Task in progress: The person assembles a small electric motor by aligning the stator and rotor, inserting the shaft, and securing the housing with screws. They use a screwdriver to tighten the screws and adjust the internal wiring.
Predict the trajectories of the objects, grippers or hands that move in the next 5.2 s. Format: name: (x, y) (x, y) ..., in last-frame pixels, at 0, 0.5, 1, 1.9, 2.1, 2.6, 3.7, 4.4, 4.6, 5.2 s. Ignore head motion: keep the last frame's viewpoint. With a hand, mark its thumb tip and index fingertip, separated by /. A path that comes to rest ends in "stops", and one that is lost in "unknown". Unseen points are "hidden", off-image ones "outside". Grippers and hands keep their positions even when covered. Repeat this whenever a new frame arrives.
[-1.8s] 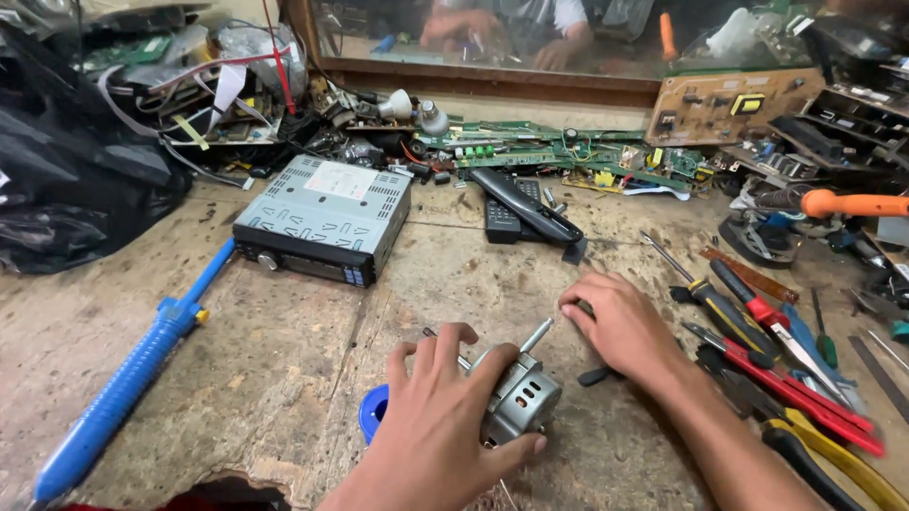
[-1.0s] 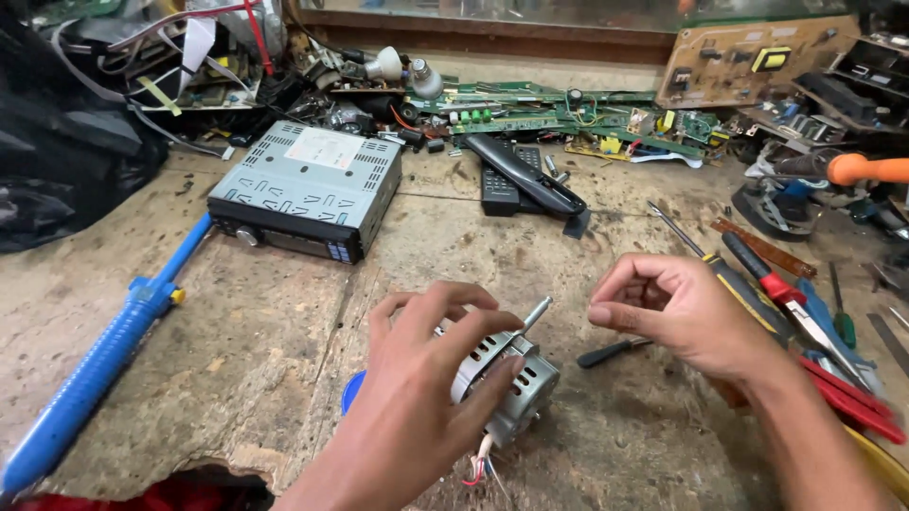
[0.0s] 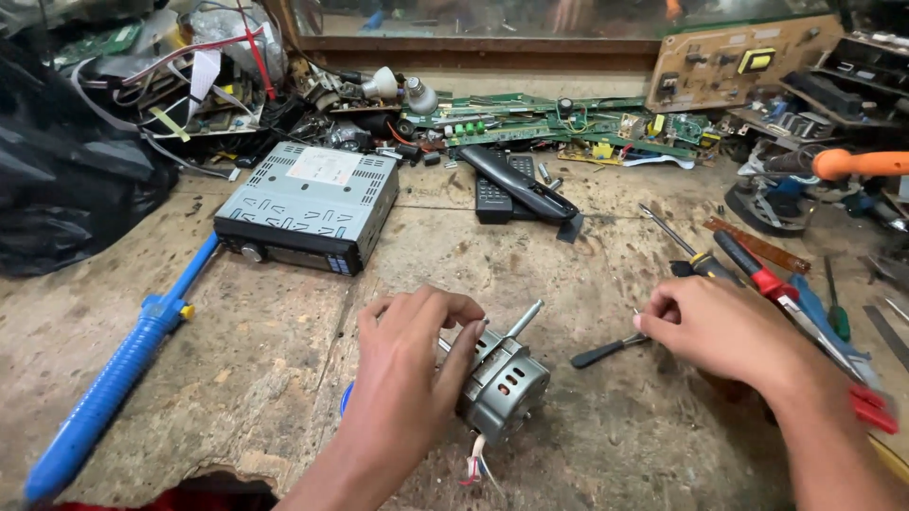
stubby brown-handled screwdriver: (717, 380) (717, 380) (717, 380) (717, 380) (717, 380) (717, 380) (717, 380) (717, 380) (698, 356) (609, 382)
left hand: (481, 336)/(480, 324) (481, 351)/(477, 340) (492, 344)/(494, 328) (495, 338)/(510, 333) (509, 336)/(512, 335) (535, 376)/(515, 344) (551, 417)/(539, 351) (540, 393)/(531, 363) (542, 394)/(534, 361) (537, 393)/(539, 343)
right hand: (638, 322)/(655, 340) (618, 314)/(617, 323) (537, 357)/(546, 368) (526, 360)/(524, 347) (529, 357)/(528, 350) (536, 364)/(534, 359) (669, 337)/(684, 333) (703, 333)/(727, 357) (684, 373)/(692, 355) (580, 401)/(553, 359)

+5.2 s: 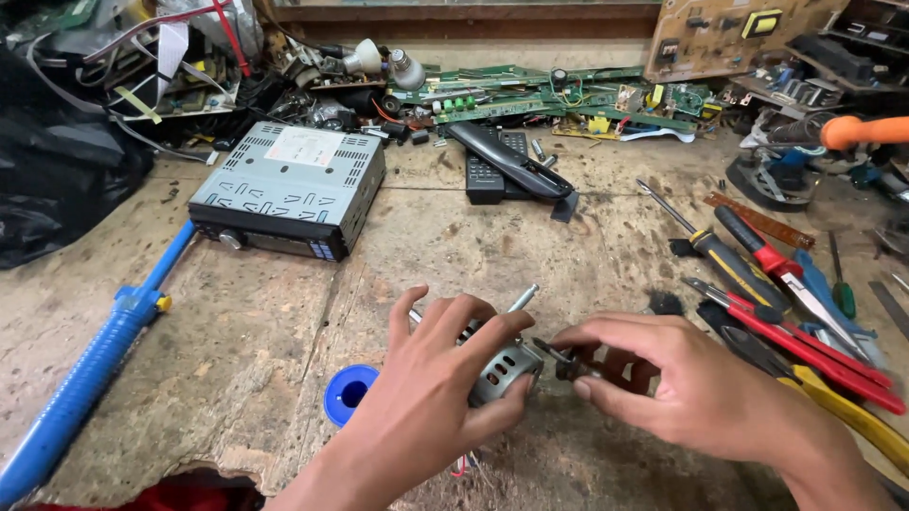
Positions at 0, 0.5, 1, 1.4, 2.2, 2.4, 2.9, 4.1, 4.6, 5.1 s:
small silver electric motor: (497, 368) (500, 368) (512, 373) (514, 375) (518, 375) (518, 375) (519, 374) (519, 375) (501, 376) (500, 381)
stubby brown-handled screwdriver: (604, 369) (598, 371) (601, 358) (598, 366) (598, 362) (601, 360) (596, 359) (592, 368) (593, 362) (584, 351)
left hand: (527, 382)/(529, 328) (534, 378)/(512, 322) (551, 376)/(516, 336) (551, 376)/(515, 339) (551, 376)/(515, 336) (554, 376)/(514, 338) (554, 376)/(515, 338) (556, 376)/(514, 338) (532, 448)/(508, 329) (544, 446)/(499, 328)
right hand: (573, 388)/(545, 344) (564, 387)/(530, 345) (579, 377)/(580, 345) (572, 390)/(568, 352) (573, 363)/(553, 340) (576, 385)/(571, 340) (578, 350)/(557, 331) (560, 386)/(545, 331) (568, 398)/(564, 347) (566, 380)/(564, 329)

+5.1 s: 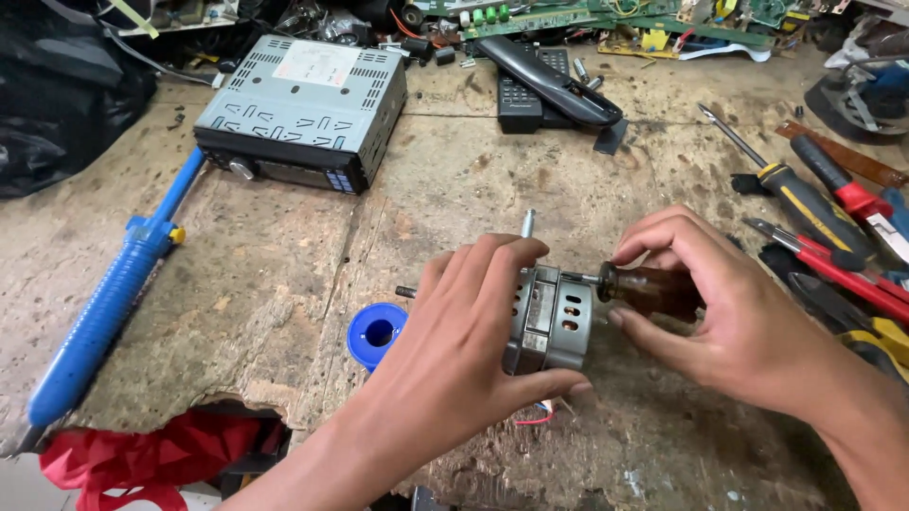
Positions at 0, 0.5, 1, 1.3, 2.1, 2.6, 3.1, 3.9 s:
left hand: (592, 391)/(545, 261) (587, 383)/(530, 272) (603, 392)/(521, 283) (594, 383)/(525, 288) (589, 387)/(528, 285) (584, 382)/(528, 293) (577, 379)/(525, 288) (583, 382)/(534, 287)
right hand: (615, 322)/(616, 266) (617, 306)/(607, 261) (622, 312)/(621, 265) (620, 295)/(599, 262) (611, 321)/(610, 273) (621, 316)/(607, 269) (611, 320)/(612, 277) (616, 307)/(615, 293)

